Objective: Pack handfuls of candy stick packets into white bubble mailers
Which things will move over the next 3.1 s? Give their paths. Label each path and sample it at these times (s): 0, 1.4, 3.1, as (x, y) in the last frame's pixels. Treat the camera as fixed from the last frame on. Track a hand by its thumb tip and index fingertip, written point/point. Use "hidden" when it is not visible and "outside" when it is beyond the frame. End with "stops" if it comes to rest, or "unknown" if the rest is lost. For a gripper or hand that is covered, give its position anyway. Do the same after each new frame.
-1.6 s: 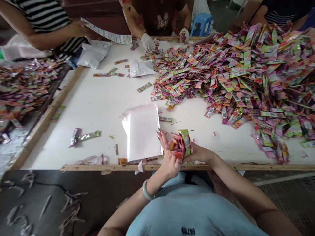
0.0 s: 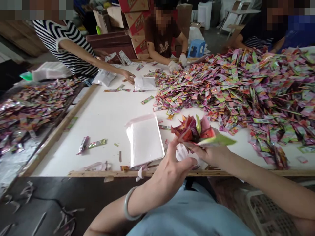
white bubble mailer: (186, 155) (204, 154) hidden
handful of colorful candy stick packets: (196, 131) (206, 138) hidden
left hand: (188, 164)/(195, 164) (191, 151)/(190, 149) unknown
right hand: (181, 146)/(185, 136) (215, 167)/(204, 144) (213, 132)/(211, 131)

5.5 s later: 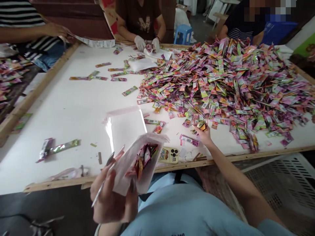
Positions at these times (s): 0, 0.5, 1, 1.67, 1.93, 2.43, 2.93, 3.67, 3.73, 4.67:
white bubble mailer: (138, 164) (141, 149) (133, 135) (154, 138) (155, 133) (157, 143) (164, 132) (170, 165) (170, 164) hidden
small bunch of candy stick packets: (199, 123) (141, 162) hidden hidden hidden hidden hidden hidden hidden hidden
pale adhesive liner strip: hidden hidden hidden (151, 114) (151, 120) (149, 136) (179, 118) (216, 167) stops
left hand: (129, 184)/(106, 182) (123, 174)/(100, 158) (138, 145)/(131, 136) (142, 142)/(141, 138) (138, 138)/(140, 138) (156, 145)/(157, 140) (151, 137)/(152, 133) (159, 153)/(169, 149) (156, 153)/(168, 150) unknown
right hand: (194, 125)/(197, 125) (136, 171)/(126, 167) (115, 139)/(122, 126) (160, 132)/(157, 130) (165, 125)/(165, 126) (152, 136)/(156, 138) (201, 124)/(195, 123) (183, 151)/(178, 146) (186, 153)/(179, 147) (199, 125)/(204, 118)

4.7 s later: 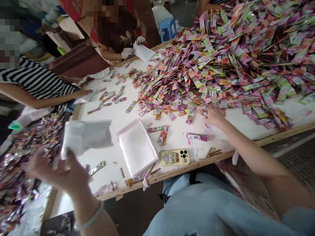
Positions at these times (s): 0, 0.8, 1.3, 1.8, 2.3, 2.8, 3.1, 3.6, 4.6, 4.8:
handful of mostly purple candy packets: hidden (203, 117) (188, 128) (165, 158) (160, 162) (166, 145) (160, 152) (168, 144) (173, 150) (175, 150)
right hand: (205, 117)/(209, 108) (197, 115)/(195, 116) (180, 132)/(178, 127) (166, 117)/(169, 105) (179, 118)/(178, 114) (174, 143)/(174, 141) (193, 138)/(194, 134) (195, 114)/(190, 115) (175, 102)/(178, 103) (184, 100)/(182, 99)

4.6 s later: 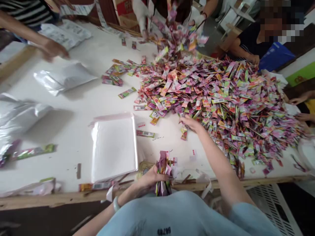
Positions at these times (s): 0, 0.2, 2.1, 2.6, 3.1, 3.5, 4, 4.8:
handful of mostly purple candy packets: (164, 172) (165, 171) (163, 171) (156, 168) (157, 167) (158, 165) (159, 166) (164, 171)
left hand: (172, 180)/(168, 171) (172, 176)/(169, 169) (171, 175)/(165, 163) (163, 169)/(159, 162) (165, 167)/(160, 161) (165, 167)/(160, 161) (166, 166)/(162, 160) (174, 194)/(166, 160)
right hand: (179, 117)/(181, 119) (189, 120)/(187, 118) (183, 137)/(195, 129) (186, 149)/(180, 131) (188, 135)/(188, 134) (185, 135)/(187, 135) (175, 140)/(167, 133) (164, 191)/(158, 181)

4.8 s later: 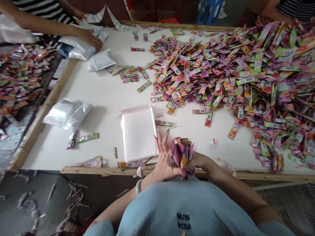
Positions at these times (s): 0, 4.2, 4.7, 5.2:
white bubble mailer: (140, 133) (181, 108) (179, 110) (181, 113)
handful of mostly purple candy packets: (182, 155) (185, 108) (180, 107) hidden
left hand: (192, 174)/(183, 146) (165, 88)/(177, 85) (166, 94)/(179, 90) (170, 117)/(175, 107)
right hand: (182, 171)/(176, 163) (190, 111)/(185, 96) (182, 108)/(179, 113) (187, 129)/(187, 126)

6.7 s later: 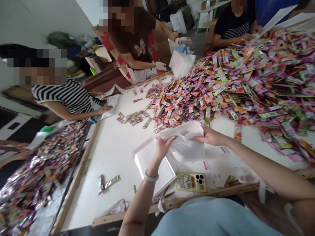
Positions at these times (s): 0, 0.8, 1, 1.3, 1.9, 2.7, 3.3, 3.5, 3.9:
white bubble mailer: (185, 142) (181, 165) (175, 174) (115, 140) (121, 131) stops
left hand: (176, 136)/(177, 137) (169, 161)/(168, 145) (163, 160)/(163, 155) (112, 146)/(103, 148) (184, 149)/(179, 142) (185, 144)/(188, 145) (188, 146)/(189, 141) (186, 145)/(188, 143) (188, 146)/(185, 146)
right hand: (193, 141)/(190, 136) (193, 155)/(204, 149) (183, 147)/(185, 143) (162, 142)/(161, 132) (202, 150)/(199, 144) (198, 146)/(204, 141) (196, 151)/(196, 146) (195, 152)/(195, 148) (192, 153)/(192, 146)

